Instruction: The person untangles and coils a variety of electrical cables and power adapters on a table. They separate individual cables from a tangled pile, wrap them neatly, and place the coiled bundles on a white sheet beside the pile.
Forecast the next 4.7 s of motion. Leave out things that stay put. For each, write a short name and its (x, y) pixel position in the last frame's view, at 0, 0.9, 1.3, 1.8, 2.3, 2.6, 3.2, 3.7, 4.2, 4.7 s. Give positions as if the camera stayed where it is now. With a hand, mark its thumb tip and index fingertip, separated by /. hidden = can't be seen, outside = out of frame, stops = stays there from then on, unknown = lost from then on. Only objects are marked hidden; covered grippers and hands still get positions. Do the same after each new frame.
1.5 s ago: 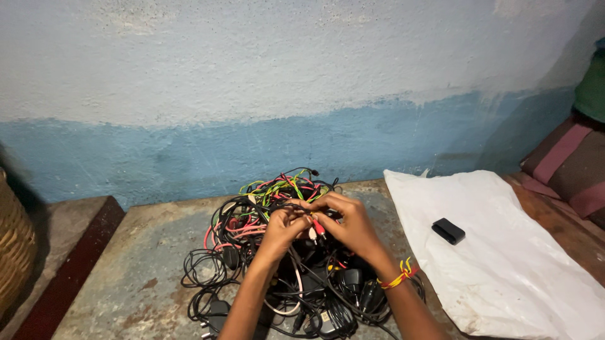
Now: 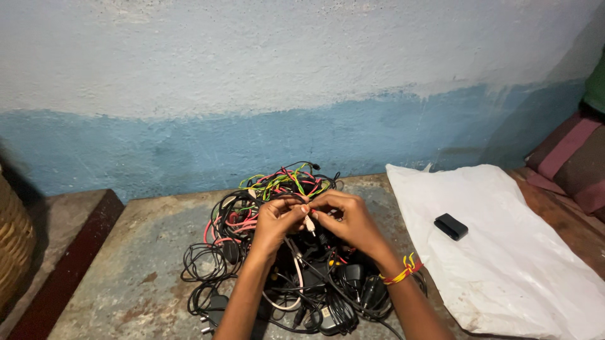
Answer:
black RCA cable with red, white and yellow plugs: (304, 210) (314, 209) (314, 208) (308, 201) (307, 207) (312, 204) (316, 206) (304, 201) (265, 170) (241, 163)
left hand: (304, 207)/(306, 202) (308, 208)/(311, 204) (311, 208)/(312, 203) (299, 202)/(304, 199) (302, 202)/(304, 200) (305, 204)/(311, 198) (312, 208)/(316, 201) (300, 202)/(305, 198) (231, 185)/(239, 181) (222, 177)/(236, 166)
right hand: (317, 214)/(311, 205) (322, 209)/(321, 203) (320, 207)/(320, 201) (336, 199)/(321, 192) (320, 211)/(318, 202) (320, 207)/(323, 198) (322, 209)/(321, 200) (312, 223)/(314, 195) (343, 197)/(345, 181) (370, 212)/(368, 169)

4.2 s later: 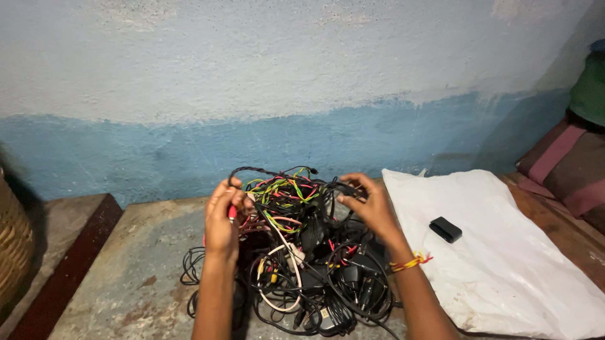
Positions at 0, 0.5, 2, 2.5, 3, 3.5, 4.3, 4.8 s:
black RCA cable with red, white and yellow plugs: (265, 173) (242, 166) (221, 171) (321, 199) (278, 183) (198, 187) (311, 187) (332, 191)
left hand: (232, 187)/(239, 184) (223, 180)/(236, 169) (219, 156)/(192, 137) (315, 198)/(324, 194) (270, 180)/(275, 192) (144, 184)/(157, 188) (294, 185)/(295, 204) (323, 202)/(335, 207)
right hand: (341, 200)/(343, 184) (368, 214)/(366, 172) (340, 203)/(333, 191) (335, 203)/(333, 195) (342, 210)/(347, 203) (391, 169)/(395, 188) (338, 195)/(327, 191) (355, 190)/(347, 194)

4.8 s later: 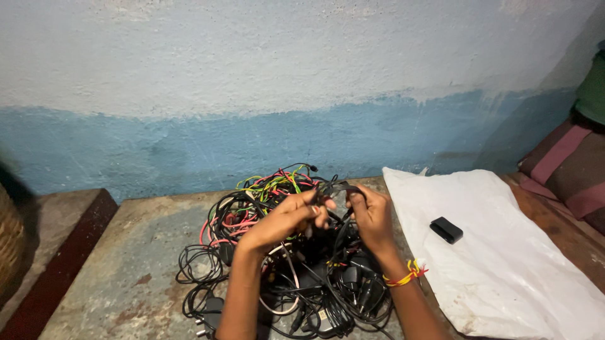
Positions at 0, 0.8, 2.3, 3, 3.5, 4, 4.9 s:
black RCA cable with red, white and yellow plugs: (331, 192) (338, 184) (318, 166) (326, 183) (278, 185) (256, 190) (333, 196)
left hand: (322, 203)/(334, 208) (320, 183)/(330, 194) (295, 170)/(309, 163) (328, 186)/(329, 189) (269, 171)/(282, 178) (233, 171)/(246, 172) (328, 190)/(333, 188)
right hand: (354, 191)/(346, 195) (357, 185)/(347, 196) (349, 190)/(338, 197) (329, 207)/(323, 207) (304, 226)/(301, 201) (304, 221)/(306, 217) (336, 198)/(335, 177)

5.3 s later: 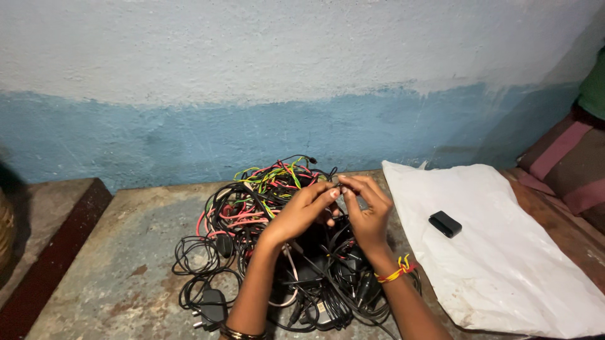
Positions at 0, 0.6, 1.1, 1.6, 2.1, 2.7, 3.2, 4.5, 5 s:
black RCA cable with red, white and yellow plugs: (335, 193) (319, 185) (269, 181) (227, 179) (312, 185) (334, 192) (318, 181) (214, 180) (301, 183)
left hand: (334, 193)/(343, 194) (310, 170)/(329, 175) (258, 159)/(266, 160) (212, 155)/(219, 155) (309, 175)/(313, 178) (340, 188)/(339, 200) (300, 165)/(310, 176) (188, 160)/(200, 161) (297, 171)/(296, 167)
right hand: (347, 188)/(343, 176) (317, 199)/(331, 180) (294, 227)/(303, 217) (306, 219)/(307, 222) (338, 188)/(337, 190) (348, 183)/(345, 186) (339, 186)/(337, 189) (311, 209)/(313, 212) (337, 193)/(338, 196)

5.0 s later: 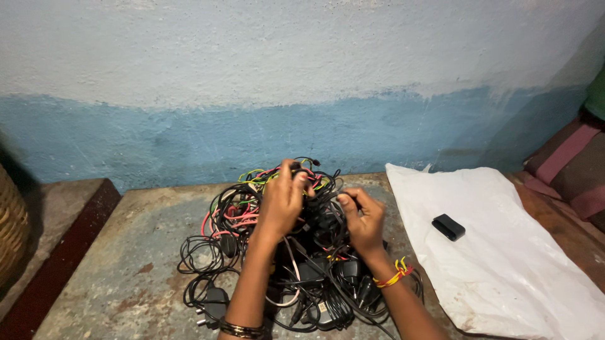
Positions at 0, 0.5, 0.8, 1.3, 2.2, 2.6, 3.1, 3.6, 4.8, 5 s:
black RCA cable with red, white and yellow plugs: (306, 184) (335, 193) (336, 193) (333, 194) (283, 190) (231, 188) (202, 192) (238, 189) (333, 196) (337, 203)
left hand: (302, 172)/(301, 168) (336, 191)/(328, 182) (332, 190)/(334, 183) (347, 201)/(338, 185) (256, 163)/(274, 172) (190, 163)/(210, 168) (148, 176)/(169, 175) (200, 165)/(220, 169) (330, 177)/(338, 198) (330, 179)/(343, 210)
right hand: (341, 194)/(342, 198) (354, 187)/(351, 193) (353, 188)/(349, 194) (349, 188)/(344, 201) (306, 220)/(310, 208) (315, 224)/(318, 211) (373, 177)/(368, 172) (347, 189)/(340, 181) (328, 206)/(337, 205) (336, 203)/(348, 203)

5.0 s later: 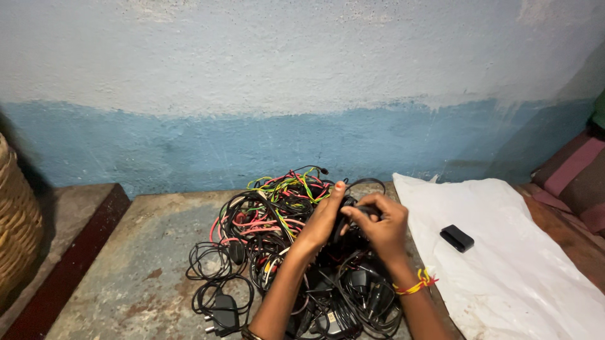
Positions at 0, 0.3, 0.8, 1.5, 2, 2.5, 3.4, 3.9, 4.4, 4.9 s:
black RCA cable with red, white and yellow plugs: (346, 210) (353, 220) (341, 205) (288, 193) (234, 194) (206, 202) (259, 197) (293, 202) (300, 202) (283, 183)
left hand: (339, 186)/(351, 217) (372, 228)/(366, 231) (340, 189)/(349, 202) (260, 170)/(281, 171) (193, 181)/(210, 173) (160, 196)/(177, 188) (226, 178)/(242, 173) (261, 176)/(281, 177) (278, 179)/(289, 184) (291, 171)/(281, 165)
right hand: (345, 210)/(357, 210) (357, 204)/(373, 208) (354, 197)/(353, 200) (319, 222)/(325, 216) (337, 223)/(341, 215) (344, 214)/(340, 201) (312, 232)/(302, 216) (334, 213)/(330, 192) (305, 253)/(314, 251) (308, 246)/(314, 245)

